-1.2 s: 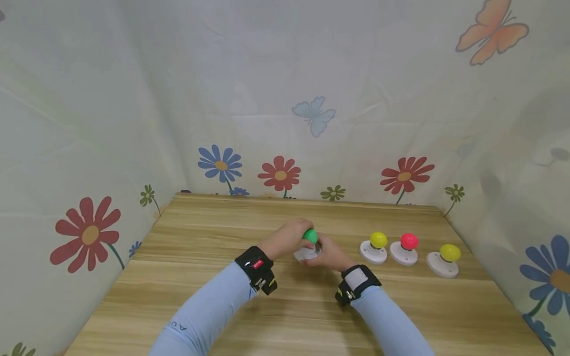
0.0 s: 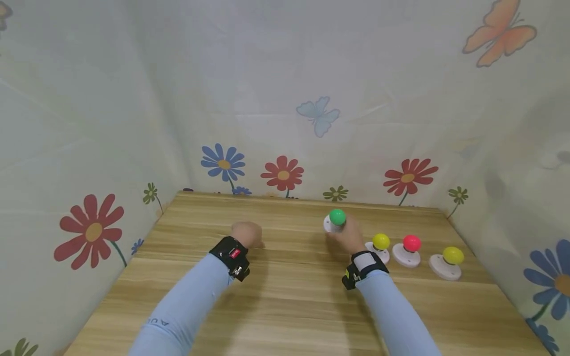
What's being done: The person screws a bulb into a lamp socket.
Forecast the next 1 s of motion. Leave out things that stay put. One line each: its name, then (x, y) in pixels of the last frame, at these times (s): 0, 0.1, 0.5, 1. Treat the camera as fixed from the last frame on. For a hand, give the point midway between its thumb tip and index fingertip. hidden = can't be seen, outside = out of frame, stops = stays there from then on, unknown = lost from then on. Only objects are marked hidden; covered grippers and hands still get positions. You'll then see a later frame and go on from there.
green bulb in white socket: (336, 221) (340, 219) (339, 230) (340, 233)
right hand: (335, 224) (338, 221) (338, 232) (344, 210)

